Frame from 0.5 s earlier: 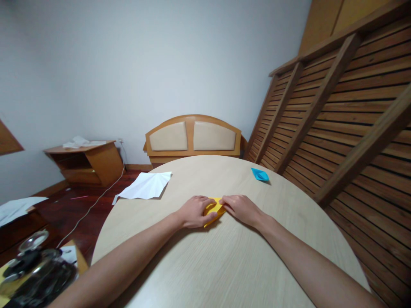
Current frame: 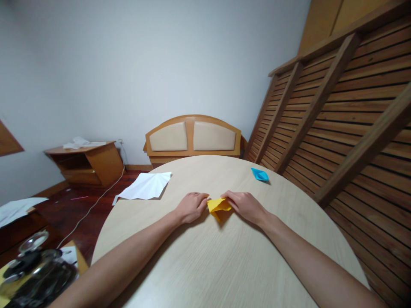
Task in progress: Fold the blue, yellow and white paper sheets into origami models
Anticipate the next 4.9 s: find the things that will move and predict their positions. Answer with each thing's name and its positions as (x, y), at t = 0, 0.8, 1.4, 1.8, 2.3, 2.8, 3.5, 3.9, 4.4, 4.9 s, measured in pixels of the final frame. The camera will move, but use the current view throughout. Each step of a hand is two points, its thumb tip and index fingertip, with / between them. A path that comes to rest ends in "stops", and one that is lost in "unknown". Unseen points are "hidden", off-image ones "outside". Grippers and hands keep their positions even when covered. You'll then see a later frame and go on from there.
yellow origami paper: (219, 208) (221, 203) (223, 193) (226, 197) (226, 205) (227, 205) (222, 197) (223, 209) (226, 217) (224, 210)
left hand: (208, 199)/(211, 198) (209, 193)/(210, 193) (209, 191)/(209, 193) (211, 196)/(208, 197) (212, 195)/(212, 200) (214, 197)/(213, 205) (212, 199)/(209, 198) (213, 199)/(211, 202) (216, 204)/(216, 208) (211, 200)/(213, 203)
right hand: (227, 200)/(222, 200) (232, 195)/(225, 193) (230, 193)/(228, 184) (230, 194)/(229, 192) (229, 190)/(224, 189) (228, 190)/(223, 187) (229, 188)/(229, 179) (222, 200)/(222, 190) (218, 201)/(219, 203) (226, 190)/(220, 190)

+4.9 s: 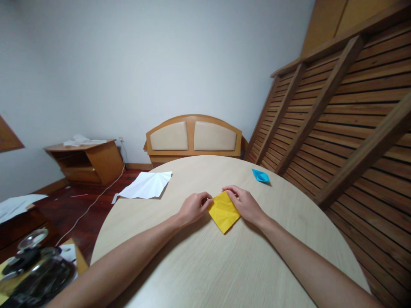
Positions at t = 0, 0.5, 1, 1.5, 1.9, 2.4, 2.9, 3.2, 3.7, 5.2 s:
yellow origami paper: (224, 211) (217, 208) (220, 210) (221, 211) (223, 211) (221, 209) (219, 209) (219, 208) (218, 208) (215, 207)
left hand: (212, 201)/(213, 204) (207, 200)/(208, 199) (212, 211)/(218, 204) (215, 213)/(219, 211) (217, 225)/(222, 216) (215, 221)/(216, 218) (214, 222)/(214, 218) (213, 216)/(216, 216) (211, 208)/(210, 211) (215, 216)/(214, 205)
right hand: (227, 191)/(221, 191) (214, 218)/(208, 201) (216, 226)/(212, 201) (221, 218)/(216, 201) (223, 215)/(221, 198) (224, 209)/(220, 206) (223, 220)/(219, 212) (222, 216)/(220, 213) (224, 208)/(222, 209) (226, 215)/(217, 218)

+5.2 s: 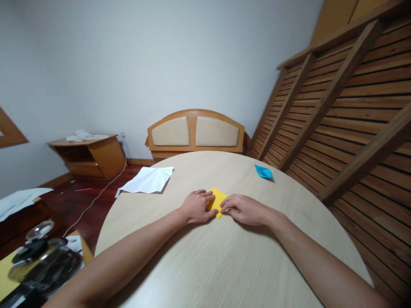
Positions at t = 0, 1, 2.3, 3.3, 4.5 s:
yellow origami paper: (217, 202) (223, 207) (225, 210) (225, 210) (221, 210)
left hand: (217, 211)/(216, 200) (219, 223)/(227, 204) (220, 219)/(227, 209) (219, 217)/(227, 208) (217, 213)/(223, 197)
right hand: (228, 210)/(219, 213) (235, 206)/(226, 206) (225, 207)/(220, 193) (229, 197)/(226, 184) (223, 204)/(218, 198)

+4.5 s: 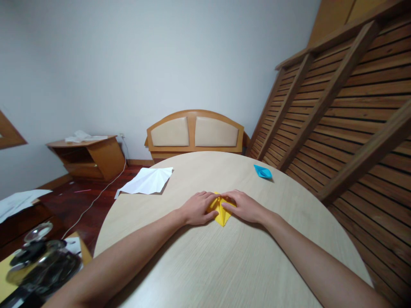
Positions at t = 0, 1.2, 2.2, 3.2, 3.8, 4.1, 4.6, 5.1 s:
left hand: (217, 214)/(222, 197) (211, 205)/(215, 202) (210, 201)/(210, 201) (208, 197)/(208, 193) (210, 197)/(209, 196) (210, 198)/(210, 196) (214, 195)/(211, 196) (209, 197)/(208, 191)
right hand: (223, 204)/(218, 198) (232, 208)/(226, 206) (232, 201)/(232, 201) (223, 197)/(227, 199) (222, 195)/(228, 199) (220, 198)/(224, 199) (220, 198)/(219, 199) (223, 199)/(218, 196)

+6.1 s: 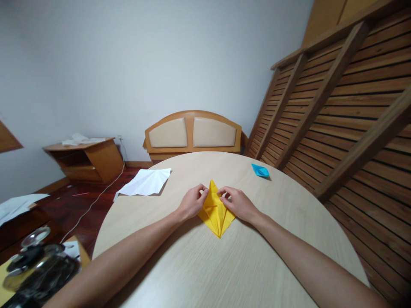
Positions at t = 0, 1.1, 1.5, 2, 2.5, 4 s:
yellow origami paper: (216, 211) (215, 212) (214, 205) (217, 200) (217, 197) (223, 201)
left hand: (209, 190)/(208, 195) (207, 200)/(204, 194) (210, 201)/(213, 200) (213, 206)/(217, 201) (211, 207)/(215, 200) (213, 208)/(220, 200)
right hand: (221, 197)/(216, 195) (214, 214)/(210, 208) (220, 210)/(213, 207) (221, 215)/(216, 207) (221, 200)/(217, 203) (226, 193)/(224, 184)

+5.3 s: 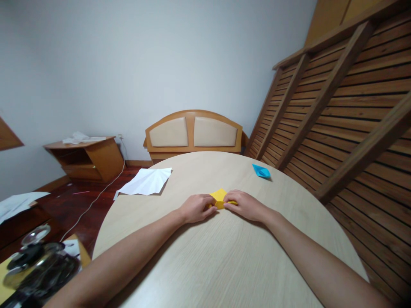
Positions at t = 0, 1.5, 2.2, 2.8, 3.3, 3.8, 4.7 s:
left hand: (217, 209)/(214, 210) (213, 203)/(213, 203) (219, 218)/(219, 199) (217, 220)/(226, 203) (218, 223)/(225, 200) (219, 225)/(224, 203) unknown
right hand: (224, 205)/(224, 207) (234, 215)/(224, 217) (235, 205)/(221, 200) (233, 206)/(222, 207) (223, 206)/(218, 199) (222, 204)/(217, 193) (219, 219)/(216, 196)

